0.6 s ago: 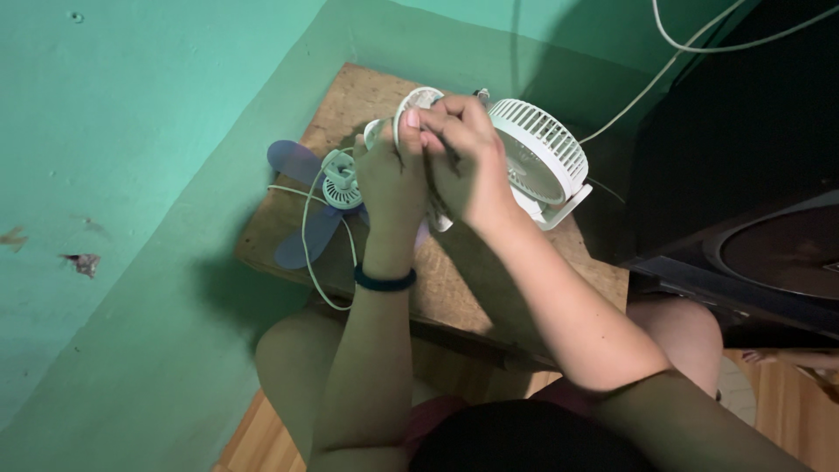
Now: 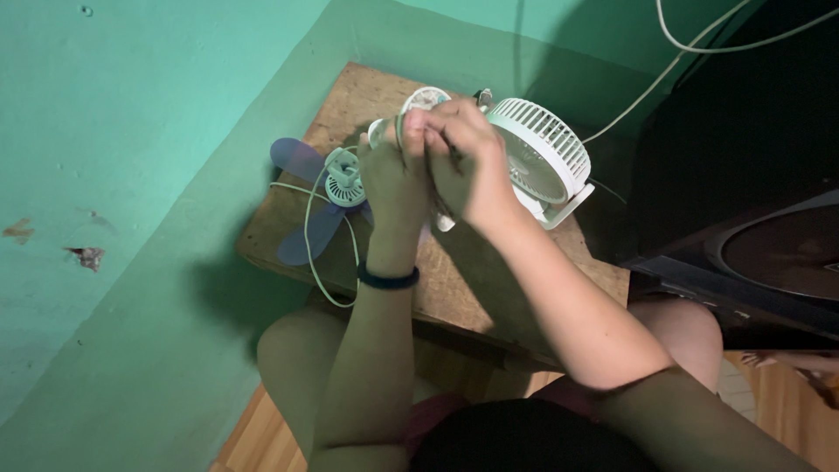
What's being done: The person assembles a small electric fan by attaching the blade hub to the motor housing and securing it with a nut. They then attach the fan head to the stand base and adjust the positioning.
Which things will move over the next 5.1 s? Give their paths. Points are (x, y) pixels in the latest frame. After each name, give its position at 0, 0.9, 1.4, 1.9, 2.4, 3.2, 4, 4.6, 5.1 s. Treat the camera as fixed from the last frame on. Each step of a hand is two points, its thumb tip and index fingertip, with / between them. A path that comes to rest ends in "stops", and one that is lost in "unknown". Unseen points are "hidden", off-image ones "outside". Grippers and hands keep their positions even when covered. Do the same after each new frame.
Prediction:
white plastic fan base with ribbed underside: (433, 156) (437, 164) (439, 177) (439, 176) (436, 181) (425, 145) (413, 131) (413, 133) (420, 135)
left hand: (415, 119)/(421, 132) (401, 129)/(413, 145) (405, 143)/(419, 154) (385, 149)/(417, 154) (379, 160)/(416, 164) (343, 123)/(411, 138) (362, 78)/(394, 114) (364, 79)/(400, 114) (367, 85)/(400, 105)
right hand: (427, 137)/(418, 120) (437, 163)/(434, 152) (434, 115)/(431, 103) (437, 109)/(433, 102) (421, 131)/(406, 124) (436, 169)/(423, 156) (414, 79)/(416, 70) (404, 77)/(408, 68) (409, 83)/(409, 72)

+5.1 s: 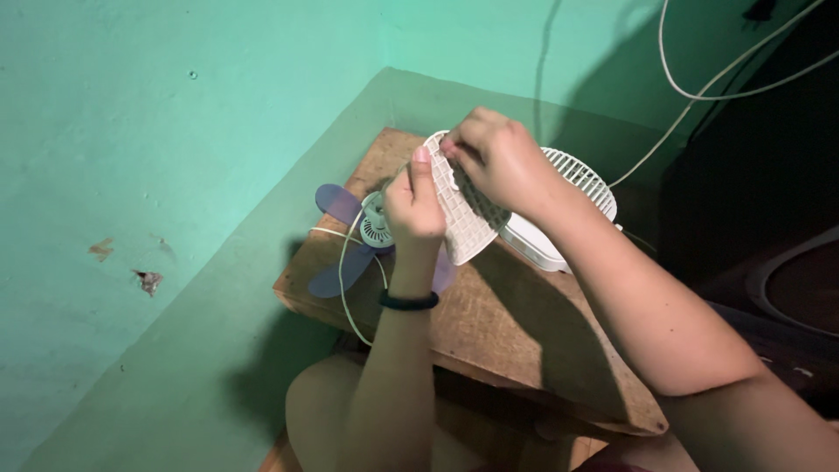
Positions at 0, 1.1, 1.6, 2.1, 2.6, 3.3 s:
white plastic fan base with ribbed underside: (461, 195) (467, 201) (463, 201) (458, 207) (459, 209) (467, 216)
left hand: (418, 154)/(444, 170) (424, 156)/(441, 173) (421, 164)/(439, 178) (419, 167)/(440, 186) (416, 172)/(441, 187) (427, 179)/(445, 191)
right hand: (453, 152)/(453, 143) (456, 156)/(456, 151) (478, 136)/(473, 139) (460, 178)/(460, 170) (456, 186)/(453, 173) (461, 184)/(470, 185)

